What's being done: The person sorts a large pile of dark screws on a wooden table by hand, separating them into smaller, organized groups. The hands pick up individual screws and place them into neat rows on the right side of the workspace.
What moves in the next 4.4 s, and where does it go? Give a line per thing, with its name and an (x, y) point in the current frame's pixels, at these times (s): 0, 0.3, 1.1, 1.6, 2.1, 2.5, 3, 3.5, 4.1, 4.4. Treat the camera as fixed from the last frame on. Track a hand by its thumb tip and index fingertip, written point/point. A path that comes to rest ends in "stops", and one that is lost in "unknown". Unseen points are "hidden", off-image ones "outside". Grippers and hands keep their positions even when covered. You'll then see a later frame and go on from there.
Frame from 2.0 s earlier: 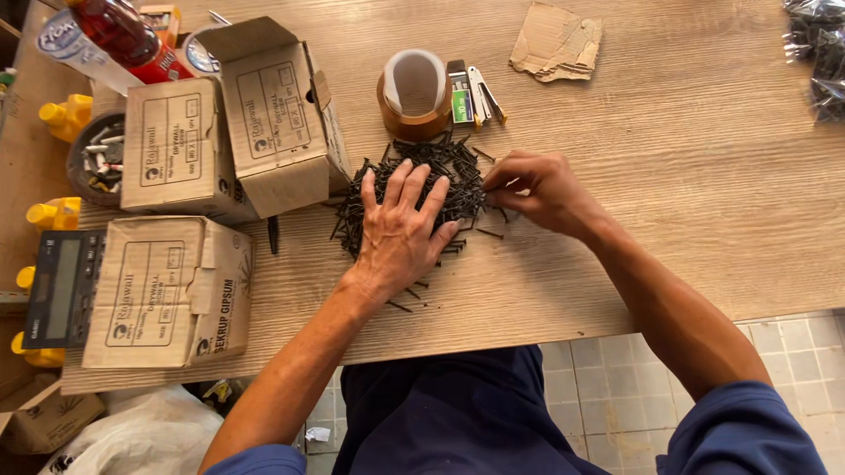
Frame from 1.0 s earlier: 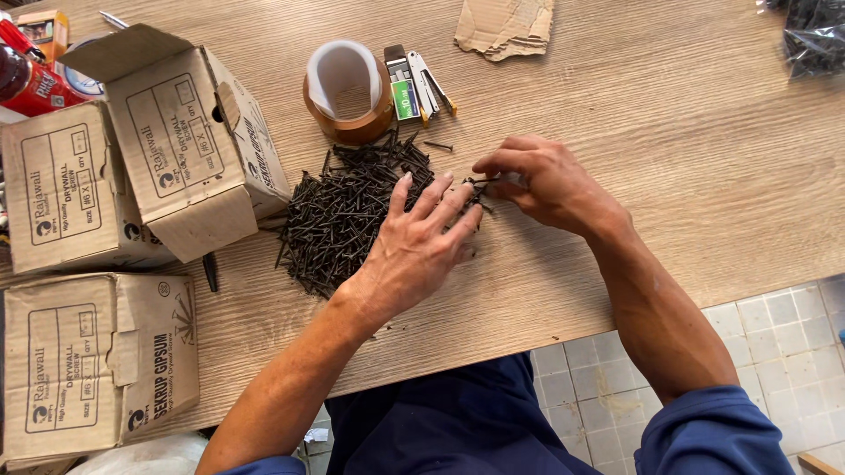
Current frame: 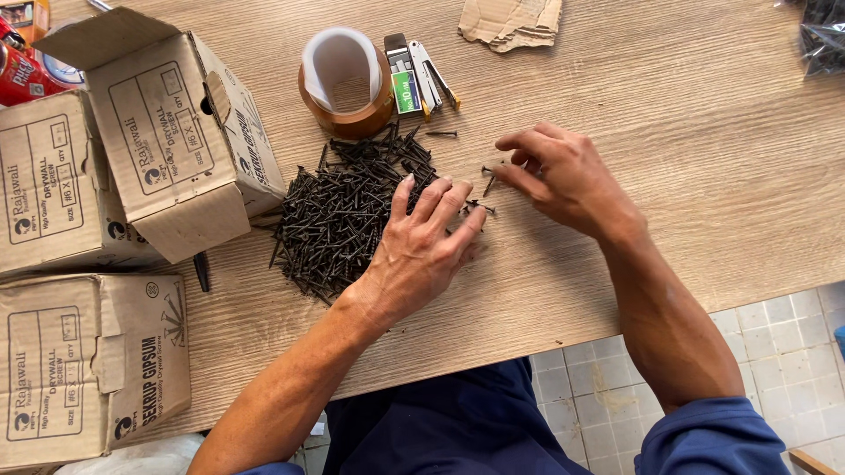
small bunch of black screws: (508, 166) (506, 165) (494, 174) (506, 172) (519, 161) (517, 162) (514, 163) (521, 156) (541, 150) (541, 150)
left hand: (479, 245)/(477, 216) (472, 246)/(471, 216) (467, 240)/(467, 225) (477, 243)/(481, 213) (489, 252)/(472, 225) (510, 243)/(490, 194) (518, 248)/(496, 186) (501, 232)/(486, 186) (432, 235)/(435, 213) (441, 276)/(444, 241)
right hand: (497, 173)/(498, 153) (501, 182)/(493, 154) (489, 206)/(501, 198) (512, 186)/(517, 168) (516, 173)/(520, 155) (525, 179)/(529, 158) (511, 181)/(510, 159) (522, 168)/(516, 156) (488, 286)/(471, 222) (485, 238)/(478, 232)

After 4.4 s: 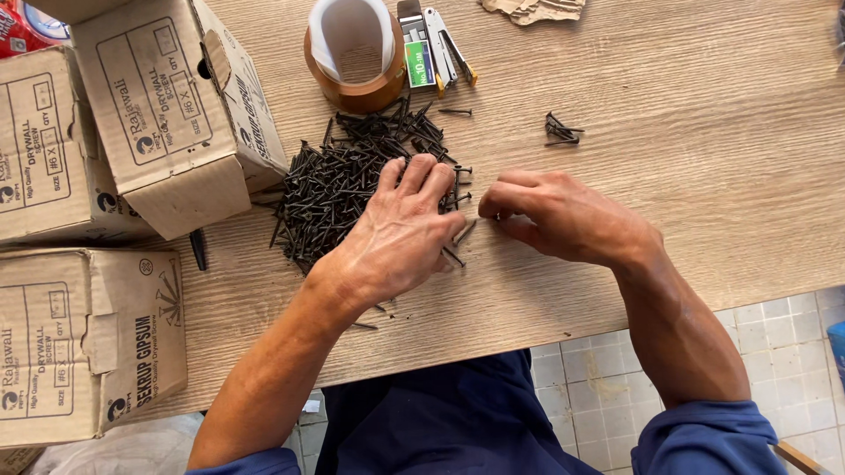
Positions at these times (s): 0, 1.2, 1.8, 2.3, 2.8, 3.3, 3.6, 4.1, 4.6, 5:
left hand: (449, 262)/(453, 226) (463, 253)/(453, 219) (465, 252)/(459, 217) (468, 255)/(465, 225) (468, 257)/(472, 224) (473, 256)/(471, 230) (475, 250)/(467, 234) (486, 237)/(475, 238) (483, 246)/(481, 245) (487, 242)/(484, 251)
right hand: (497, 224)/(491, 218) (497, 244)/(485, 223) (486, 233)/(478, 225) (495, 235)/(493, 228) (495, 246)/(494, 227) (497, 240)/(498, 221) (497, 239)/(503, 226) (538, 225)/(538, 218) (570, 171)/(574, 170) (529, 212)/(533, 207)

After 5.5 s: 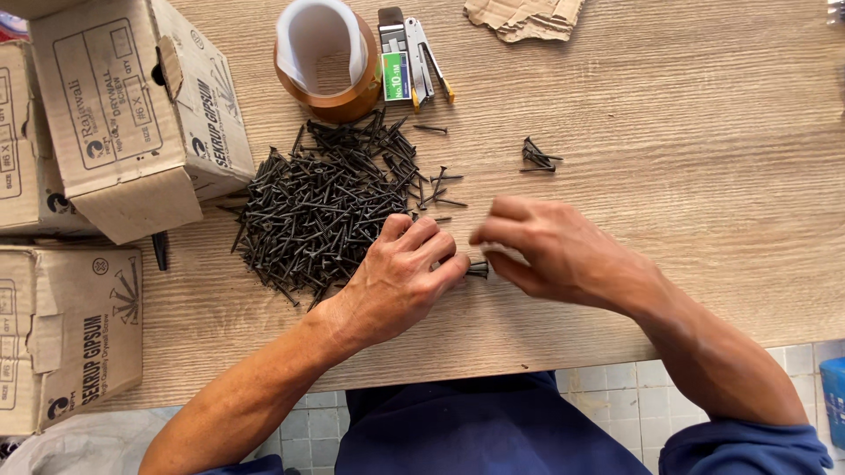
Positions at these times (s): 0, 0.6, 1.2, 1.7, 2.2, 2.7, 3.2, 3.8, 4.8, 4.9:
small bunch of black screws: (539, 156) (539, 156) (539, 156) (539, 156) (539, 156) (539, 156) (540, 158) (575, 121) (652, 46) (653, 46)
left hand: (466, 266)/(454, 268) (463, 274)/(446, 257) (441, 250)/(426, 255) (470, 258)/(459, 258) (451, 259)/(444, 241) (445, 257)/(439, 244) (446, 255)/(438, 240) (454, 249)/(435, 238) (512, 226)/(496, 204) (569, 171)/(551, 155)
right hand: (488, 257)/(484, 250) (470, 272)/(482, 264) (468, 273)/(475, 261) (481, 253)/(489, 243) (473, 265)/(480, 242) (524, 219)/(529, 214) (532, 175)/(535, 141) (572, 137)/(564, 106) (649, 59)/(638, 32) (650, 58)/(639, 34)

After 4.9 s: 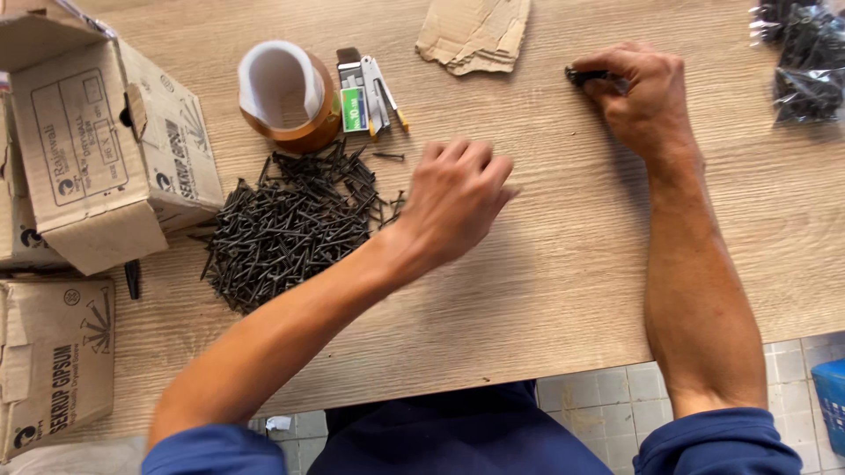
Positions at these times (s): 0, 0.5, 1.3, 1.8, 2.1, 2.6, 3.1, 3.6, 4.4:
small bunch of black screws: (588, 75) (598, 62) (596, 48) stops
small bunch of black screws: hidden hidden hidden hidden hidden (401, 239) (443, 244) (442, 245) (442, 252)
left hand: (517, 192)/(500, 177) (572, 64)/(563, 74) (572, 66)/(573, 47) (448, 143)/(441, 111) (371, 235)/(371, 216) (394, 257)/(386, 243) (415, 252)/(414, 248) (421, 256)/(412, 263) (422, 256)/(423, 260)
right hand: (588, 86)/(574, 66) (602, 74)/(600, 6) (603, 64)/outside (481, 175)/(474, 161) (407, 227)/(388, 207) (429, 233)/(426, 232) (465, 246)/(468, 239) (454, 253)/(445, 233) (447, 259)/(444, 245)

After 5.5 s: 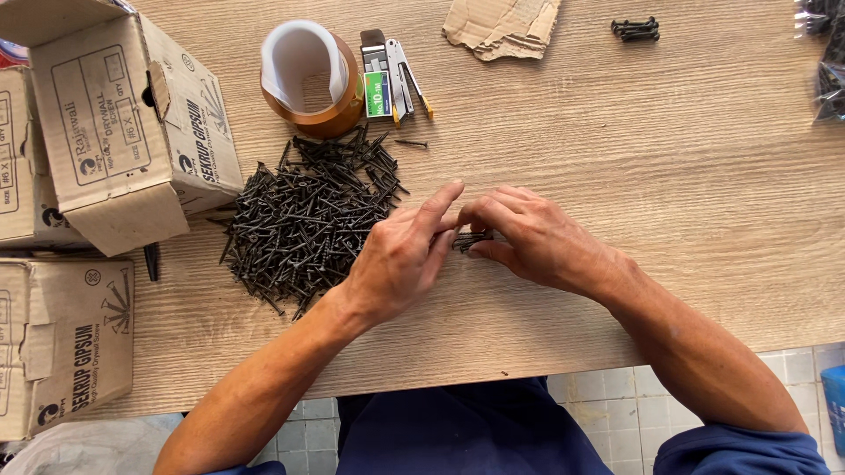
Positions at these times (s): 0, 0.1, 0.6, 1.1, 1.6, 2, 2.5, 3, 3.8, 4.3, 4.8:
small bunch of black screws: (470, 240) (470, 240) (500, 209) stops
left hand: (453, 228)/(465, 182) (431, 226)/(451, 198) (367, 229)/(376, 220) (375, 265)/(374, 251) (387, 261)/(386, 245) (392, 277)/(398, 238) (408, 276)/(402, 241) (420, 276)/(405, 234) (395, 217)/(389, 215) (413, 258)/(418, 239) (435, 258)/(431, 253)
right hand: (464, 251)/(467, 226) (468, 250)/(473, 232) (495, 218)/(501, 208) (435, 256)/(424, 243) (432, 254)/(419, 235) (437, 244)/(428, 235) (432, 259)/(427, 252) (424, 267)/(423, 258) (429, 263)/(425, 250) (440, 266)/(445, 245) (447, 259)/(461, 258)

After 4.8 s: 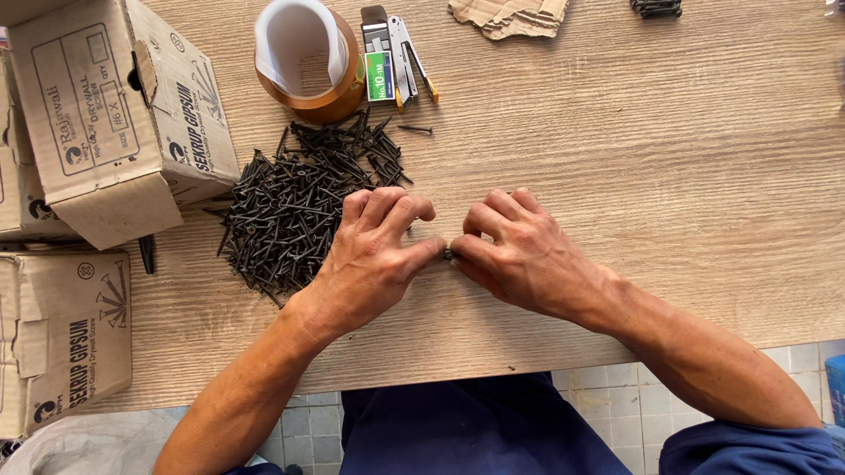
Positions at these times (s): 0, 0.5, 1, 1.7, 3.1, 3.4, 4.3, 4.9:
small bunch of black screws: (517, 201) (517, 201) (517, 201) (517, 201) (517, 201) (519, 215) (545, 209) (711, 40)
left hand: (442, 251)/(438, 245) (452, 251)/(448, 244) (454, 250)/(450, 248) (464, 282)/(462, 249) (459, 265)/(451, 249) (470, 272)/(480, 241) (492, 230)/(490, 214) (610, 105)/(624, 84)
right hand: (454, 252)/(470, 251) (496, 265)/(500, 255) (495, 264)/(498, 263) (466, 282)/(485, 255) (511, 234)/(524, 222) (512, 227)/(509, 200) (518, 222)/(518, 206) (630, 102)/(638, 90)

